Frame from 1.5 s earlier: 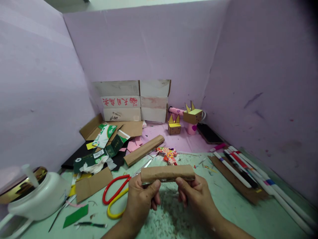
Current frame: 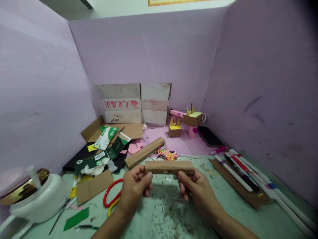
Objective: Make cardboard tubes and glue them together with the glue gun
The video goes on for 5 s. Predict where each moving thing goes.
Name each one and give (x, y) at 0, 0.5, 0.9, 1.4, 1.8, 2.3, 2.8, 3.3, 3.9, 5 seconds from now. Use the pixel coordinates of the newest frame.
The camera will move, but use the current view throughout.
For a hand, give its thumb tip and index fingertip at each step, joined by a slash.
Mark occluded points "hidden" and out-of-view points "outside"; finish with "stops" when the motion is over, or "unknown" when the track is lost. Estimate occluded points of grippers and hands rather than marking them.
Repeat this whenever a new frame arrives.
short cardboard tube: (169, 167) (163, 164) (161, 164) (185, 171) (169, 182) (170, 189) (172, 194) (165, 182) (174, 195) (186, 170)
left hand: (154, 172)/(150, 176) (151, 167)/(147, 170) (153, 170)/(149, 169) (163, 181)/(154, 164) (171, 196)/(171, 177) (160, 203)/(161, 183) (160, 207)/(161, 186) (154, 183)/(151, 164) (174, 224)/(168, 177) (129, 163)/(129, 154)
right hand: (177, 170)/(178, 177) (182, 166)/(177, 172) (180, 176)/(180, 167) (189, 176)/(180, 166) (197, 176)/(181, 157) (195, 181)/(181, 177) (195, 184)/(183, 183) (180, 186)/(177, 180) (168, 228)/(169, 212) (182, 161)/(178, 163)

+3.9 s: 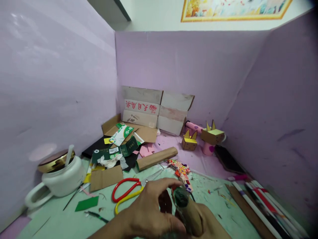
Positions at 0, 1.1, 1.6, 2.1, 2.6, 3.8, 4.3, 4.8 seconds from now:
short cardboard tube: (188, 210) (202, 188) (200, 190) (201, 191) (199, 186) (195, 185) (192, 186) (191, 179)
long cardboard tube: (158, 158) (157, 158) (157, 158) (157, 158) (183, 171) (180, 169) stops
left hand: outside/(185, 189) (141, 164)/(142, 154) (147, 166)/(147, 156) (146, 164)/(147, 157) (175, 180)/(178, 180) (182, 183)/(178, 172) (183, 183)/(179, 172) (184, 181)/(183, 182)
right hand: outside/(180, 226) (199, 177)/(193, 178) (197, 178)/(191, 181) (197, 179)/(190, 182) (202, 178)/(191, 177) (197, 185)/(184, 174) (191, 180)/(182, 172) (189, 178)/(180, 176)

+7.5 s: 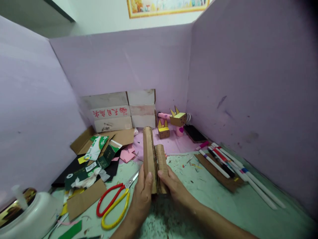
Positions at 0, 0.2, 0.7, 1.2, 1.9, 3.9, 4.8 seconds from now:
short cardboard tube: (162, 169) (161, 166) (164, 164) (158, 167) (174, 145) (162, 144) (162, 144)
long cardboard tube: (150, 160) (149, 157) (132, 154) (131, 158) (132, 157) (181, 156) (177, 147)
red and yellow scissors: (121, 195) (121, 195) (121, 195) (121, 195) (121, 195) (124, 178) (135, 174)
left hand: (150, 168)/(149, 157) (150, 168)/(148, 158) (131, 161)/(127, 154) (150, 178)/(149, 167) (128, 167)/(124, 159) (113, 188)/(118, 174) (139, 178)/(138, 165)
right hand: (158, 167)/(154, 161) (156, 168)/(153, 161) (164, 160)/(159, 161) (166, 164)/(164, 157) (177, 152)/(177, 142) (184, 147)/(171, 145) (183, 149)/(179, 145)

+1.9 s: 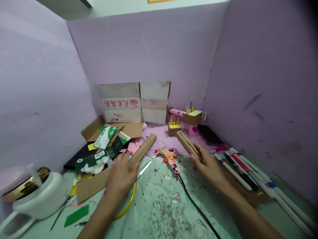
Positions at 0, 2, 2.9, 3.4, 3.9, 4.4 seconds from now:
short cardboard tube: (188, 146) (182, 143) stops
long cardboard tube: (141, 152) (200, 159) (195, 149) (201, 147) (195, 153) (186, 183)
red and yellow scissors: (133, 184) (131, 172) (145, 171) (155, 176) (135, 165) (126, 164)
left hand: (136, 162)/(132, 153) (120, 180)/(125, 167) (148, 175)/(147, 161) (153, 182)/(154, 167) (151, 171)/(142, 162) (138, 164)/(133, 155)
right hand: (190, 154)/(190, 143) (204, 150)/(187, 146) (202, 152)/(196, 146) (202, 149)/(198, 145) (193, 161)/(189, 141) (180, 189)/(173, 169)

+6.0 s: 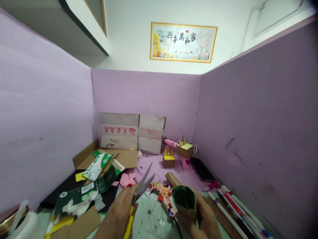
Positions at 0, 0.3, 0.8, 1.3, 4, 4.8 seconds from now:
long cardboard tube: (185, 208) (180, 216) (176, 226) (179, 229) (183, 222) (186, 227)
red and yellow scissors: (134, 199) (144, 211) (143, 219) (145, 221) (149, 222) (149, 221)
left hand: (133, 202)/(140, 186) (134, 216)/(148, 194) (135, 218)/(149, 199) (140, 219)/(150, 200) (145, 231)/(156, 211) (140, 229)/(153, 207)
right hand: (177, 211)/(178, 187) (175, 218)/(176, 197) (177, 224)/(170, 207) (180, 225)/(173, 210) (180, 235)/(178, 201) (180, 226)/(175, 212)

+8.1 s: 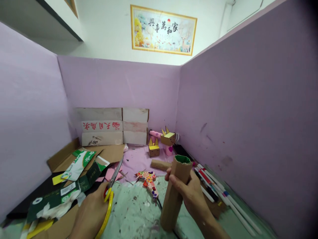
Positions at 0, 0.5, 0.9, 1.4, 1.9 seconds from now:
long cardboard tube: (175, 193) (172, 195) (172, 193) (171, 193) (157, 186)
red and yellow scissors: (109, 188) (110, 189) (108, 189) (107, 189) (108, 195)
left hand: (109, 192)/(111, 186) (107, 196)/(108, 191) (106, 197)/(106, 190) (105, 196)/(103, 187) (104, 198)/(105, 196)
right hand: (168, 174)/(169, 171) (178, 178)/(168, 162) (175, 185)/(165, 169) (172, 186)/(164, 174) (154, 194)/(149, 176)

